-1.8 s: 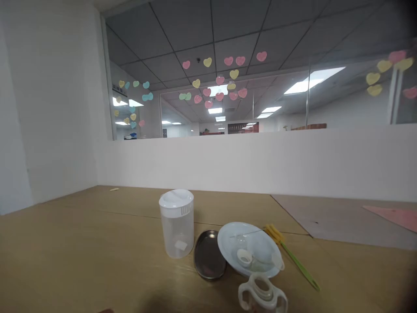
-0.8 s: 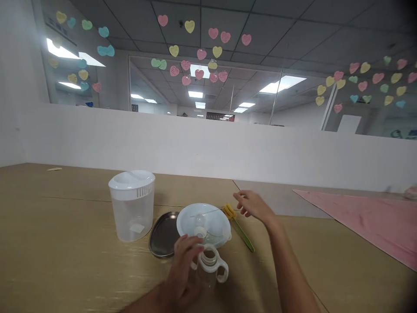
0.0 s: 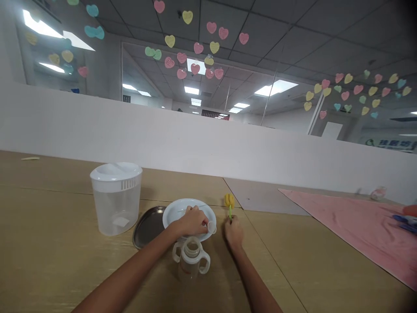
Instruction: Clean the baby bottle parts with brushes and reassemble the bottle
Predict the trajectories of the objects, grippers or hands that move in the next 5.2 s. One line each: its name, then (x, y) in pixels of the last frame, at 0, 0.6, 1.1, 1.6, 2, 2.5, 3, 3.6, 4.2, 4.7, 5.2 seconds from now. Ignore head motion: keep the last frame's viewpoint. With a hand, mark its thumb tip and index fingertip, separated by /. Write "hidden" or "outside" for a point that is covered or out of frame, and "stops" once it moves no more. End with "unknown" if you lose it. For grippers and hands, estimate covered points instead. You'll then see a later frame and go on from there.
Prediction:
yellow sponge brush with green handle: (230, 213) (221, 208) (216, 210) (212, 210) (209, 209) (207, 210) (212, 213) (210, 220) (214, 214) stops
clear straw with white weight: (211, 230) (203, 192) (176, 194) (144, 228) hidden hidden hidden hidden (127, 240) stops
clear dome bottle cap: (186, 216) (186, 216) (186, 216) (186, 216) (186, 216) (189, 206) (200, 190) (202, 206) (182, 188) (169, 198) (156, 208)
left hand: (206, 229)/(207, 230) (206, 194)/(206, 197) (174, 195)/(176, 197) (158, 218)/(157, 216) (181, 206)/(181, 205) (188, 206)/(189, 197) (198, 190)/(201, 181) (199, 205)/(207, 196) (181, 192)/(182, 181) (152, 204)/(156, 204) (149, 216)/(155, 209)
right hand: (231, 219)/(229, 219) (226, 216)/(223, 214) (223, 219)/(220, 219) (221, 219)/(220, 222) (220, 219)/(220, 223) (219, 220)/(219, 224) (222, 220)/(222, 226) (220, 222)/(220, 222) (224, 219)/(224, 221) stops

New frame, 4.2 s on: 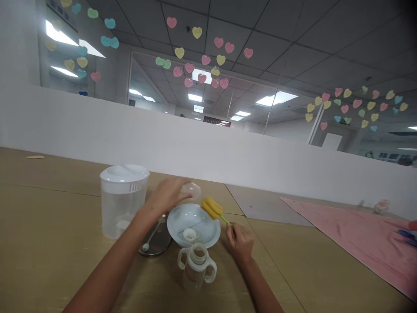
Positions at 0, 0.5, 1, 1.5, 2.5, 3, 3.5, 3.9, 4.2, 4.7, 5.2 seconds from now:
clear dome bottle cap: (192, 192) (179, 201) (166, 211) (152, 220) stops
clear silicone nipple: hidden hidden hidden hidden (197, 212) (201, 195) (194, 199) (166, 220) (158, 225) stops
left hand: (189, 196)/(189, 185) (157, 207)/(161, 208) (153, 220)/(159, 213) (188, 236)/(191, 229) (197, 215)/(199, 211) (200, 199)/(200, 197) (192, 203)/(197, 193) (169, 221)/(171, 209) (156, 225)/(154, 212) (156, 225)/(152, 214) (157, 227)/(151, 219)

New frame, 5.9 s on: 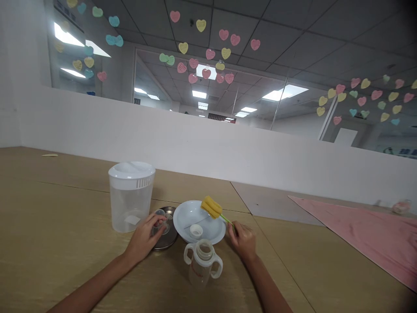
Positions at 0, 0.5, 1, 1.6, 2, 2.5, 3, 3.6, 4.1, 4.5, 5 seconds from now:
yellow sponge brush with green handle: (223, 217) (223, 218) (223, 218) (223, 217) (223, 217) (227, 215) (232, 212) (224, 223) (211, 228) (212, 216) (217, 220)
clear silicone nipple: (163, 227) (164, 228) (165, 229) (165, 230) (166, 223) (165, 233) (165, 237) (165, 237) (165, 237) hidden hidden
white screw collar ring: (196, 230) (196, 230) (196, 230) (196, 230) (196, 230) (196, 230) (196, 230) (196, 230) (184, 224) (193, 223) (192, 220)
right hand: (231, 224)/(232, 230) (230, 224)/(231, 230) (230, 224)/(231, 230) (230, 224)/(231, 230) (230, 224)/(231, 230) (235, 223)/(234, 225) (245, 223)/(239, 215) (240, 228)/(232, 220) (226, 231)/(217, 225) (228, 225)/(220, 216) (231, 225)/(222, 220)

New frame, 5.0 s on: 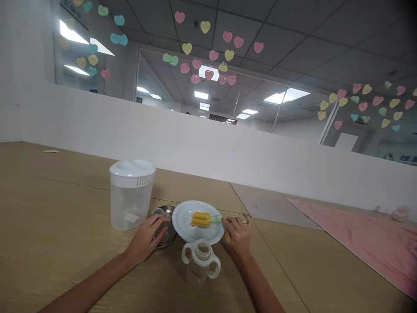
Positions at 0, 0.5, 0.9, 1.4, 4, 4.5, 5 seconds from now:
yellow sponge brush with green handle: (216, 221) (206, 226) (205, 225) (202, 224) (212, 212) (223, 205) (211, 212)
baby bottle with white handles: (201, 261) (201, 261) (201, 261) (201, 261) (204, 271) (181, 233) (175, 205)
white screw collar ring: (191, 220) (182, 226) (180, 225) (174, 221) (165, 235) stops
left hand: (166, 228)/(171, 223) (166, 228)/(171, 224) (166, 228)/(171, 221) (170, 232)/(172, 217) (196, 286)/(194, 274) (176, 246)/(175, 240) (170, 212)/(173, 213)
right hand: (230, 226)/(221, 220) (223, 227)/(213, 225) (221, 225)/(211, 225) (217, 224)/(208, 223) (226, 225)/(219, 214) (231, 222)/(227, 210) (226, 226)/(218, 213)

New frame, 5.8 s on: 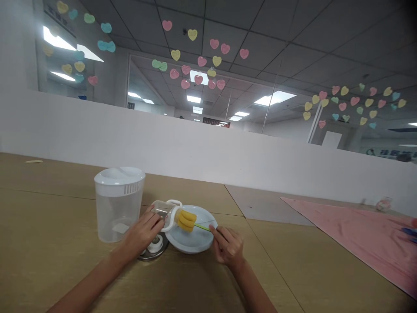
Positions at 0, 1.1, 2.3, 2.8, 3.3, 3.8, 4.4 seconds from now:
yellow sponge brush with green handle: (200, 227) (191, 229) (213, 211) (221, 221) (215, 219) (214, 223) (214, 223)
baby bottle with white handles: (164, 214) (173, 222) (156, 212) (174, 232) (201, 280) (198, 270) (196, 275)
left hand: (158, 223)/(165, 224) (164, 229)/(165, 229) (146, 221)/(154, 218) (166, 243)/(162, 242) (193, 290)/(191, 278) (190, 287)/(190, 270) (157, 226)/(158, 229)
right hand: (217, 237)/(209, 227) (210, 238)/(203, 228) (227, 224)/(221, 216) (231, 231)/(226, 220) (222, 231)/(218, 226) (219, 228)/(215, 220) (221, 225)/(217, 225)

